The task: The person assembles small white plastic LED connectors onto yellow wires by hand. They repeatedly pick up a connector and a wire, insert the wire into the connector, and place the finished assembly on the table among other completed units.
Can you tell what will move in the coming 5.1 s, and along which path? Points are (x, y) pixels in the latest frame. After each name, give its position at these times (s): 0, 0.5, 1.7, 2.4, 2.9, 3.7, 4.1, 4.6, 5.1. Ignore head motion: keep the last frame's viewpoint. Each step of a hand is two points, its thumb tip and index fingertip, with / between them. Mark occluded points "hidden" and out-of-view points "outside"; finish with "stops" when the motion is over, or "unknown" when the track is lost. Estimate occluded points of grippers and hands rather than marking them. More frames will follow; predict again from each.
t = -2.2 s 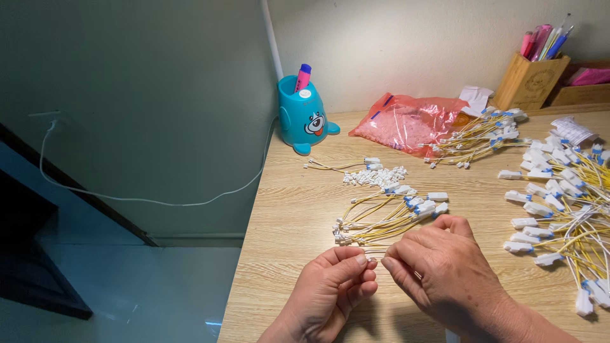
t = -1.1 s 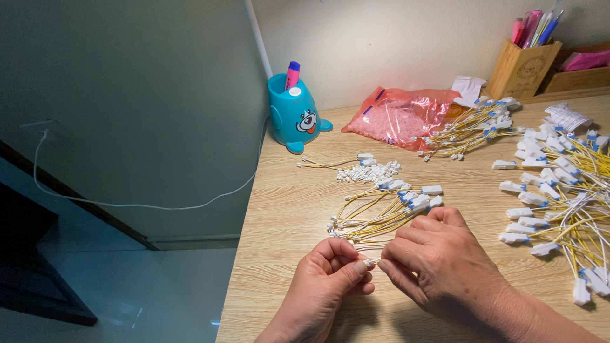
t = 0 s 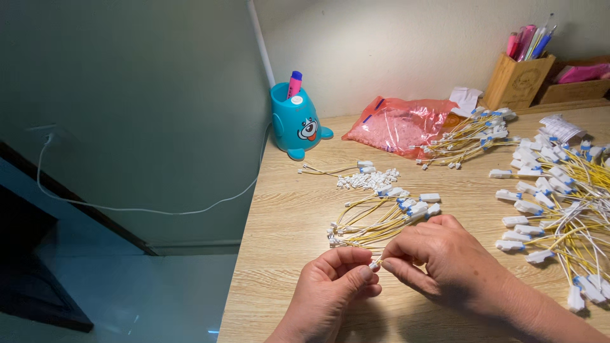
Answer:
yellow and white wire assembly with connector: (380, 261) (389, 249) (378, 244) (378, 243) (377, 245) (391, 244) (391, 244) (391, 244) hidden
yellow and white wire with white-blue plug: hidden hidden hidden hidden hidden hidden (540, 248) (609, 173) (409, 259)
left hand: (373, 269)/(370, 258) (356, 261)/(352, 251) (332, 251)/(325, 238) (331, 252)/(316, 235) (327, 254)/(316, 240) (326, 250)/(328, 242) (337, 251)/(341, 246) (351, 257)/(339, 233) (388, 290)/(385, 255)
right hand: (385, 265)/(389, 269) (401, 254)/(388, 232) (425, 249)/(410, 215) (427, 241)/(412, 194) (421, 243)/(406, 207) (531, 217)/(523, 212) (515, 250)/(510, 242) (606, 164)/(605, 154) (434, 249)/(428, 253)

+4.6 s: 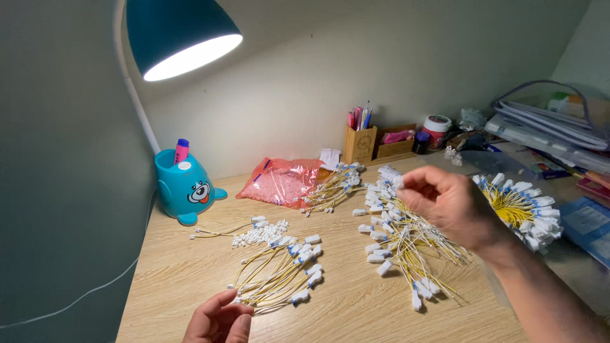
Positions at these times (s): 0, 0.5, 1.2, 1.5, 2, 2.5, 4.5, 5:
yellow and white wire with white-blue plug: (404, 205) (296, 301) (274, 308) (273, 315) (287, 332) outside hidden hidden
yellow and white wire with white-blue plug: hidden hidden (342, 258) (386, 249) (378, 250) stops
left hand: (249, 315)/(236, 292) (276, 336)/(274, 303) (268, 319)/(276, 314) (273, 320)/(279, 322) (280, 328)/(288, 337) outside (229, 246)/(232, 240) (249, 245)/(244, 246)
right hand: (401, 199)/(400, 192) (313, 286)/(310, 291) (349, 254)/(352, 259) (380, 256)/(388, 245) (292, 320)/(295, 333) (289, 342)/outside unknown

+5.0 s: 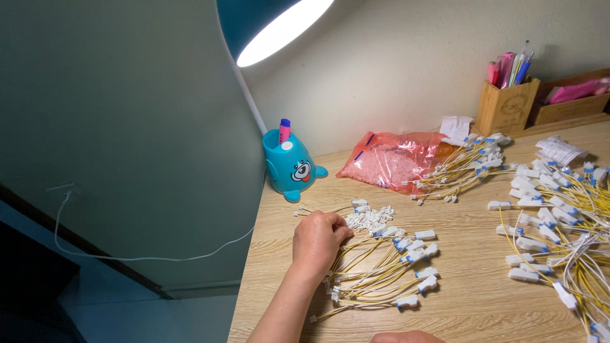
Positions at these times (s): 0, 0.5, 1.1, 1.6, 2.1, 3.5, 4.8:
yellow and white wire with white-blue plug: hidden outside (377, 336) (378, 331) (380, 328) (394, 334) outside
small white plastic connector: (348, 227) (339, 268) (357, 334) (359, 334) (360, 335) (359, 336) outside
left hand: (350, 231)/(344, 231) (337, 268)/(338, 263) (353, 337)/(347, 318) (356, 336)/(350, 318) (357, 337)/(350, 320) (356, 338)/(351, 319) outside/(359, 328)

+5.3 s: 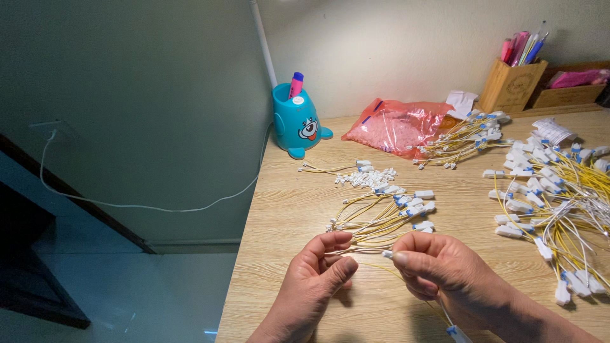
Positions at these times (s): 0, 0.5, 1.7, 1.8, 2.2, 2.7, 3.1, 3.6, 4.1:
yellow and white wire with white-blue plug: (419, 291) (416, 295) (373, 283) (376, 282) (373, 279) (375, 273) (380, 269) stops
small white plastic connector: (387, 254) (382, 259) (363, 268) (363, 268) (366, 268) stops
left hand: (356, 262)/(353, 237) (370, 268)/(371, 256) (364, 259)/(366, 276) (365, 261)/(366, 276) (367, 262)/(371, 278) (367, 264)/(369, 272) (367, 265)/(373, 274) (366, 265)/(374, 274) (368, 270)/(374, 272)
right hand: (394, 258)/(397, 269) (389, 262)/(395, 271) (380, 293)/(374, 280) (391, 289)/(382, 273) (381, 289)/(373, 282) (382, 279)/(378, 279) (383, 267)/(388, 271) (385, 264)/(388, 273) (386, 262)/(390, 278)

